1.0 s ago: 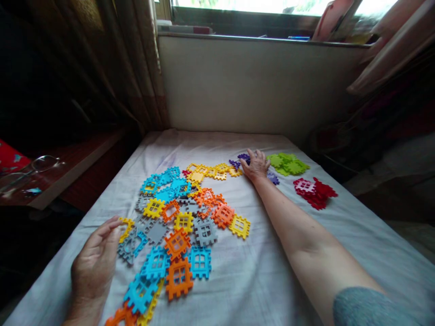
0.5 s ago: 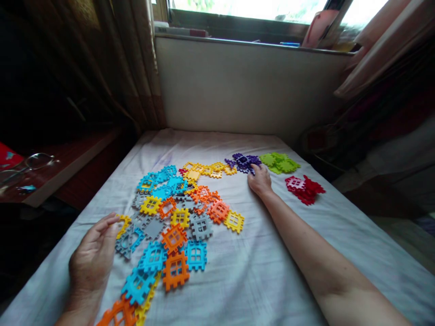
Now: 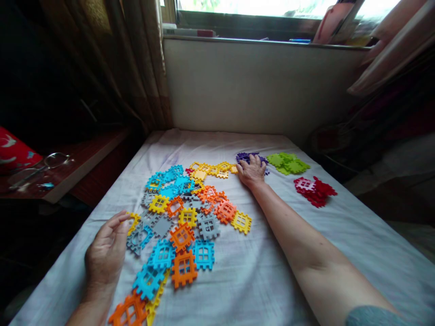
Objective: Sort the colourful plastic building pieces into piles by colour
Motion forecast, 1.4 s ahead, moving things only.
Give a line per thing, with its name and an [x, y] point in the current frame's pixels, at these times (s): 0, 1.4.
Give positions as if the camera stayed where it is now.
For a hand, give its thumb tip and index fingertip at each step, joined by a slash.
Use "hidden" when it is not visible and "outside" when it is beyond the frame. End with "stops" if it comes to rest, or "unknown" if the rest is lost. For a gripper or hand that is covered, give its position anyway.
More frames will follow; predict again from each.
pile of purple pieces: [250, 161] [252, 174]
yellow window piece: [241, 222] [222, 206]
left hand: [126, 221]/[128, 217] [141, 224]/[141, 210]
right hand: [236, 165]/[237, 163] [209, 224]/[210, 207]

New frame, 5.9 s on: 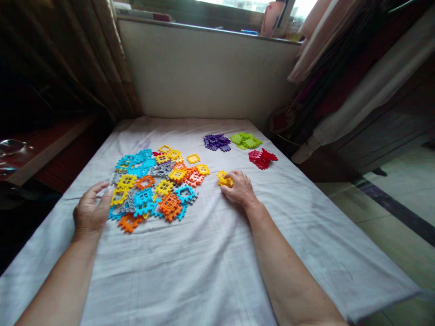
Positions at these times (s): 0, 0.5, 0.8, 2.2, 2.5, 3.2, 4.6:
yellow square piece: [178, 174] [178, 174] [173, 180] [232, 174] hidden hidden hidden
yellow square piece: [203, 169] [203, 169] [203, 169] [201, 171] [221, 161] hidden hidden
yellow window piece: [164, 187] [164, 187] [164, 187] [164, 187] [164, 187] [164, 187] [217, 166]
right hand: [223, 185]/[223, 179] [188, 181]/[188, 168] [174, 186]/[175, 184] [200, 176]/[200, 178] [223, 166]/[220, 165] [194, 175]/[192, 175] [219, 170]/[212, 167]

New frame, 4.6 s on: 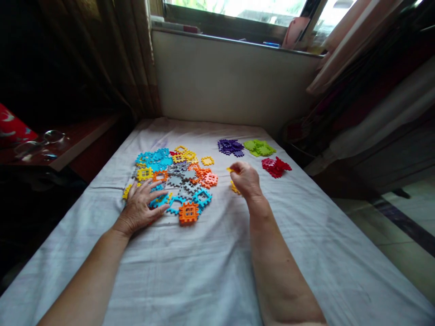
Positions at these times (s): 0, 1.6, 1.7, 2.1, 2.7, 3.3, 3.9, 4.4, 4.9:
yellow open frame piece: [128, 192] [132, 192] [133, 192] [144, 189] [217, 175] [252, 187] hidden hidden hidden
yellow window piece: [144, 173] [144, 173] [144, 173] [144, 173] [144, 173] [145, 172] [174, 176] [245, 177] hidden
left hand: [164, 204]/[166, 194] [135, 189]/[130, 189] [135, 189]/[130, 187] [142, 184]/[138, 181] [152, 188]/[151, 182] [146, 176]/[139, 173] [166, 178]/[163, 175] [170, 175]/[167, 168] [156, 175]/[156, 172]

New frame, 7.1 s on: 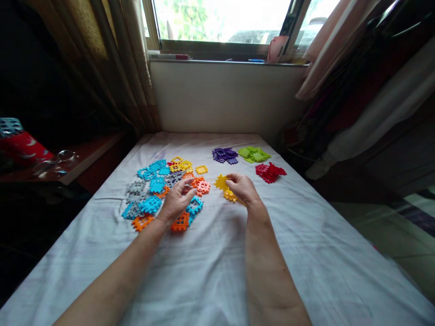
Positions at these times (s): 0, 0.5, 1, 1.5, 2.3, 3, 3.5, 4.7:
solid yellow piece: [222, 183] hidden hidden hidden [240, 190] [240, 190] hidden hidden
yellow open frame piece: [201, 169] [201, 169] [200, 168] [236, 184] hidden hidden hidden hidden
yellow square piece: hidden hidden [184, 165] [184, 165] [183, 164] [185, 166] [214, 171] hidden
yellow square piece: hidden hidden hidden hidden [174, 168] [174, 168] [174, 168] [210, 162]
left hand: [196, 190]/[195, 181] [149, 200]/[152, 194] [120, 196]/[123, 193] [118, 197]/[120, 192] [121, 197]/[122, 194] stops
right hand: [225, 183]/[221, 180] [218, 177]/[217, 173] [198, 173]/[204, 169] [235, 186]/[238, 180] [184, 168]/[185, 162] [185, 167]/[188, 161] [212, 176]/[214, 168] [216, 164]/[215, 162]

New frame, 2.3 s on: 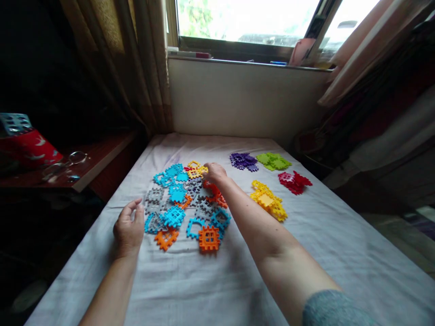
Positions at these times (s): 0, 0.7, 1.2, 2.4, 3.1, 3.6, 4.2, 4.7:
yellow square piece: [202, 169] [203, 171] [236, 178] hidden hidden hidden hidden hidden
yellow square piece: [193, 172] [193, 172] [193, 172] [234, 168] hidden hidden hidden hidden
yellow square piece: hidden hidden [193, 173] [193, 173] [193, 173] [209, 168] hidden hidden
right hand: [204, 174]/[203, 167] [204, 172]/[206, 166] [234, 183]/[235, 175] [239, 170]/[237, 169] [206, 171]/[207, 171] [206, 171]/[211, 167] [237, 179]/[236, 175] [201, 169]/[198, 167]

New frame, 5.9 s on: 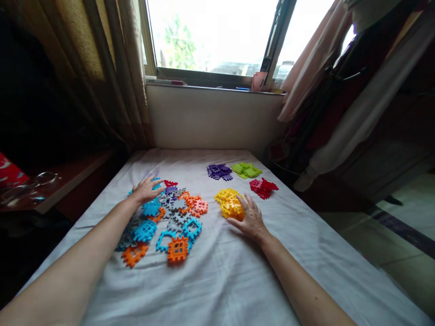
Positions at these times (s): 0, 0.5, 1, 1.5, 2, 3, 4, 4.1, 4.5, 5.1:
heap of mixed-colour pieces: [162, 219] [162, 222] [162, 226] [163, 225] [163, 225] [163, 225] [162, 231] [162, 233] [163, 237] [172, 240]
pile of yellow pieces: [230, 205] [222, 195] [196, 181] [192, 180] [192, 180] [183, 174] [187, 174] stops
red square piece: [171, 184] [172, 189] [172, 195] [172, 195] [172, 195] [172, 195] [176, 207] [182, 208] stops
left hand: [164, 187]/[162, 181] [178, 195]/[176, 187] [178, 209]/[178, 198] [178, 208]/[178, 198] [178, 208]/[178, 199] [179, 209]/[180, 199] [140, 196]/[138, 193] [145, 194]/[145, 194] [131, 196]/[144, 194] [150, 254]/[148, 236]
right hand: [229, 219]/[237, 196] [221, 215]/[223, 194] [193, 193]/[195, 178] [217, 189]/[220, 185] [209, 188]/[215, 183] [180, 181]/[186, 168] [180, 207]/[178, 203] [188, 209]/[186, 205] [179, 265]/[178, 237] [209, 234]/[205, 226]

